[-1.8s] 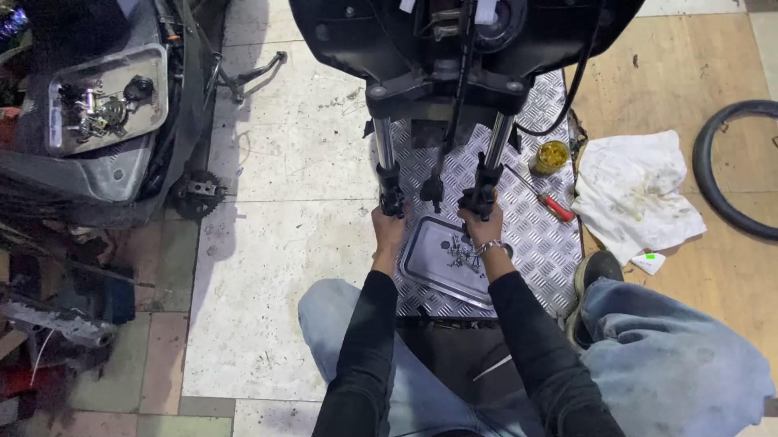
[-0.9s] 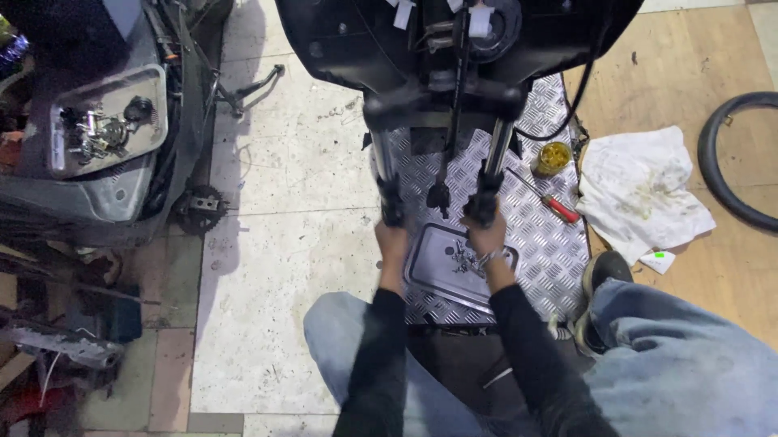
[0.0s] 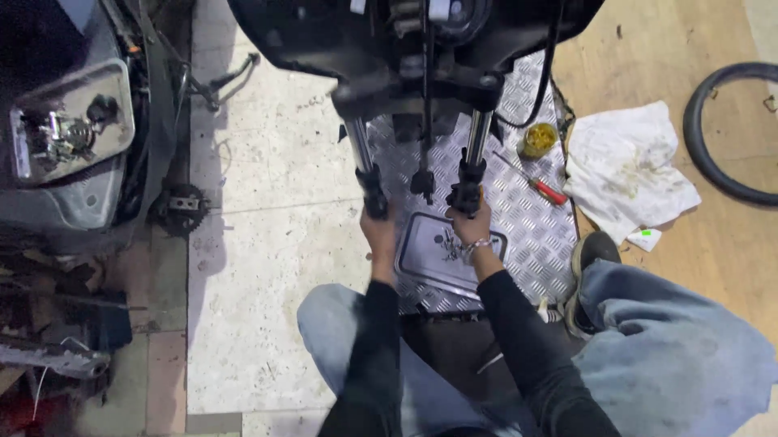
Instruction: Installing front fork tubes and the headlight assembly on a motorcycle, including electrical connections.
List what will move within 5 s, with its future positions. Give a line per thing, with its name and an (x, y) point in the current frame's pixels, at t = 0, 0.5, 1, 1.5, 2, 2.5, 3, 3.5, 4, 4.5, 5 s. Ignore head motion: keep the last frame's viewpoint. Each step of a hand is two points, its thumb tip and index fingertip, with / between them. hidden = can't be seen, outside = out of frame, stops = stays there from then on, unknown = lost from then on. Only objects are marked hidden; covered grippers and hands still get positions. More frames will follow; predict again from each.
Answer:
front fork assembly: (417, 95) (407, 96) (381, 151) hidden hidden hidden hidden hidden hidden hidden hidden
left hand: (394, 201)/(385, 200) (394, 212)/(387, 211) (411, 233)/(384, 246) unknown
right hand: (449, 211)/(454, 198) (446, 205)/(454, 202) (501, 222)/(534, 198) outside unknown

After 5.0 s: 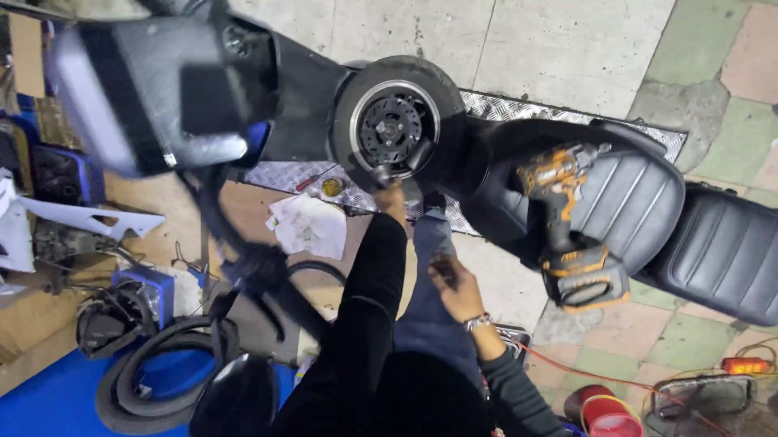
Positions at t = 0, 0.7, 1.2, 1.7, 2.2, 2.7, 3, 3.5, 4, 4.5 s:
handlebar with display and headlight unit: (152, 97) (152, 97) (152, 97) (172, 76) (148, 70) (136, 81) (128, 91) (85, 92) (3, 70) (71, 88)
large metal socket: (384, 176) (355, 117) (354, 121) (354, 121) (354, 121) (354, 121) (354, 121) (354, 121) (354, 121) (377, 140)
left hand: (389, 176)/(378, 184) (360, 134)/(347, 121) (333, 134)/(325, 130) (209, 134)/(203, 141) (160, 162)/(164, 158) (131, 161)/(140, 148) (142, 174)/(135, 161) (96, 184)/(52, 159) outside (28, 133)/(36, 134)
right hand: (430, 266)/(433, 258) (446, 271)/(449, 265) (410, 209)/(410, 198) (249, 47)/(270, 5) (242, 19)/outside (222, 25)/outside outside outside outside (365, 146)/(373, 137)

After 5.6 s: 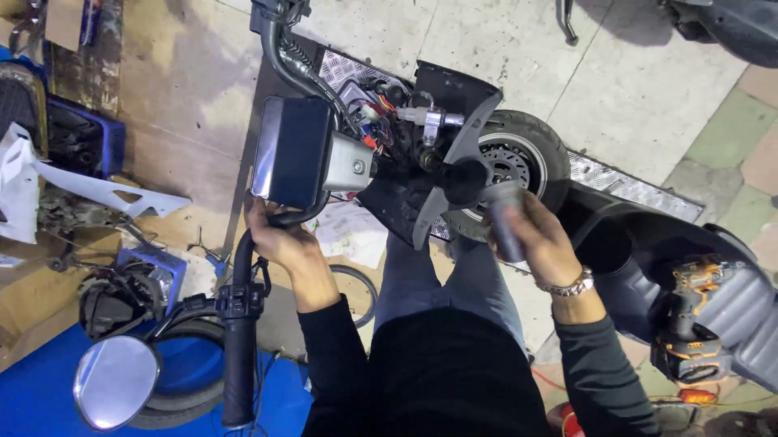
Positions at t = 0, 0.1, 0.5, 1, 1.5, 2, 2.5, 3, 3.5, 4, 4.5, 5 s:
handlebar with display and headlight unit: (295, 153) (300, 154) (297, 147) (304, 144) (307, 144) (331, 156) (319, 146) (316, 144) stops
large metal socket: (506, 221) (485, 210) (450, 172) (452, 174) (452, 174) (452, 174) (443, 166) stops
orange and black impact wrench: (690, 322) (690, 322) (690, 322) (690, 322) (691, 306) (546, 243) (555, 177) (511, 221) (516, 221) (505, 225) stops
left hand: (259, 202)/(258, 203) (260, 199)/(258, 201) (261, 188)/(256, 186) (276, 185)/(274, 185) (274, 199)/(262, 185) (292, 192)/(286, 204) (289, 189)/(273, 194) (291, 191)/(277, 201) (292, 190)/(276, 201) (286, 191)/(272, 204) (289, 188)/(276, 201) (289, 185)/(274, 197)
right hand: (512, 210)/(505, 199) (484, 215)/(495, 192) (452, 193)/(469, 167) (471, 205)/(491, 179) (667, 293)/(694, 290) (513, 237)/(527, 230) (523, 192)/(523, 178) (489, 217)/(502, 216) (464, 218)/(490, 208) (471, 212)/(489, 234) (462, 219)/(483, 206) (478, 220)/(492, 241)

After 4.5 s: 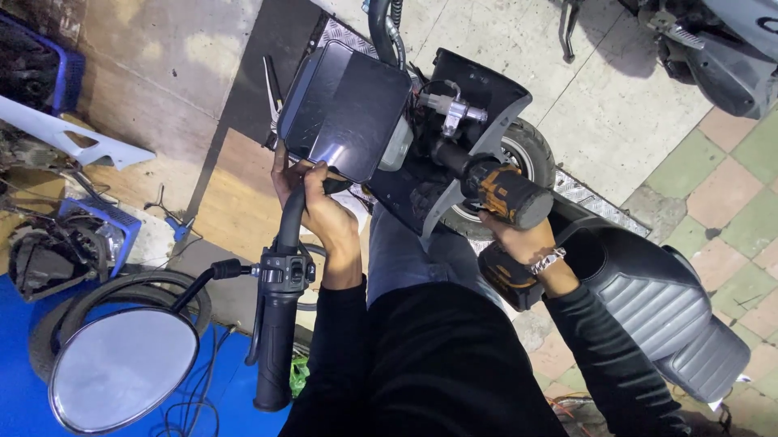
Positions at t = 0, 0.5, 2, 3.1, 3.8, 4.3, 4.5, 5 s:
handlebar with display and headlight unit: (346, 112) (348, 113) (372, 114) (399, 109) (396, 123) (401, 117) (403, 119) (396, 120)
large metal socket: (452, 157) (454, 157) (471, 168) (471, 168) (469, 170) (543, 215) (511, 189) (513, 185)
orange and black impact wrench: (513, 223) (516, 225) (556, 235) (524, 173) stops
left hand: (318, 155)/(304, 166) (319, 152)/(303, 162) (332, 150)/(324, 153) (364, 151)/(354, 155) (364, 162)/(352, 155) (368, 151)/(352, 148) (371, 158)/(360, 156) (364, 166)/(353, 164)
right hand: (470, 211)/(488, 201) (483, 215)/(493, 236) (531, 213)/(543, 212) (512, 182)/(520, 175) (475, 181)/(471, 162) (538, 225)/(558, 220) (509, 197)/(524, 188) (504, 188)/(525, 175)

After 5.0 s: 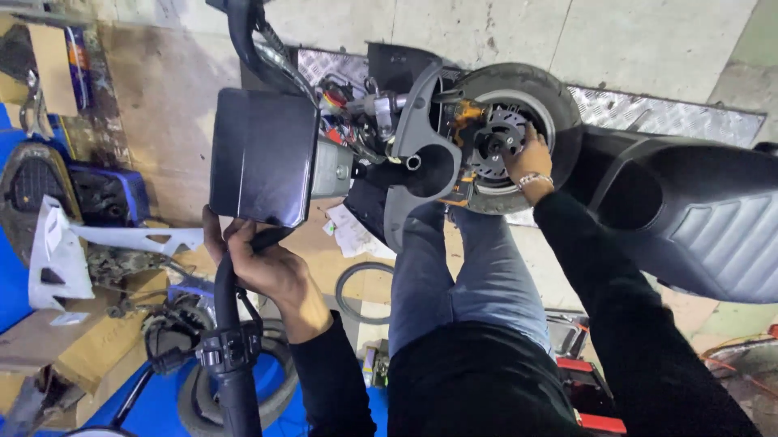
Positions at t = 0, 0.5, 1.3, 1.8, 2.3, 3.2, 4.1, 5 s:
handlebar with display and headlight unit: (265, 158) (239, 157) (300, 109) (353, 140) (345, 128) (393, 140) (452, 93) hidden
left hand: (246, 220)/(232, 224) (204, 248)/(163, 221) (281, 261)/(216, 238) (369, 286)/(307, 279) (368, 285)/(297, 271) (443, 289)/(396, 287) (386, 329)/(382, 320) (219, 211)/(223, 204)
right hand: (504, 150)/(526, 126) (240, 57)/(282, 20) (272, 8)/outside (393, 36)/outside (389, 22)/outside (467, 72)/(501, 8) (405, 292)/(407, 277) (282, 209)/(292, 205)

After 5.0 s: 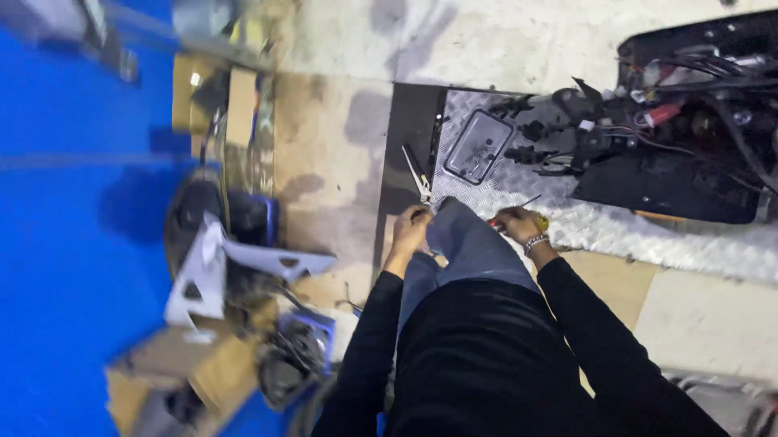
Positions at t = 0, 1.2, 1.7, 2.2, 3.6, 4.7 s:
front fork assembly: (562, 131) (592, 134) (594, 137) (593, 137) (604, 142) (564, 97)
left hand: (434, 215)/(432, 211) (507, 108)/(512, 102) (508, 109)/(507, 105) (512, 108)/(508, 104) (514, 105)/(514, 101) (460, 149)/(457, 148)
right hand: (496, 216)/(499, 214) (515, 138)/(514, 143) (504, 140)/(503, 146) (501, 138)/(502, 143) (505, 137)/(502, 141) (458, 163)/(461, 158)

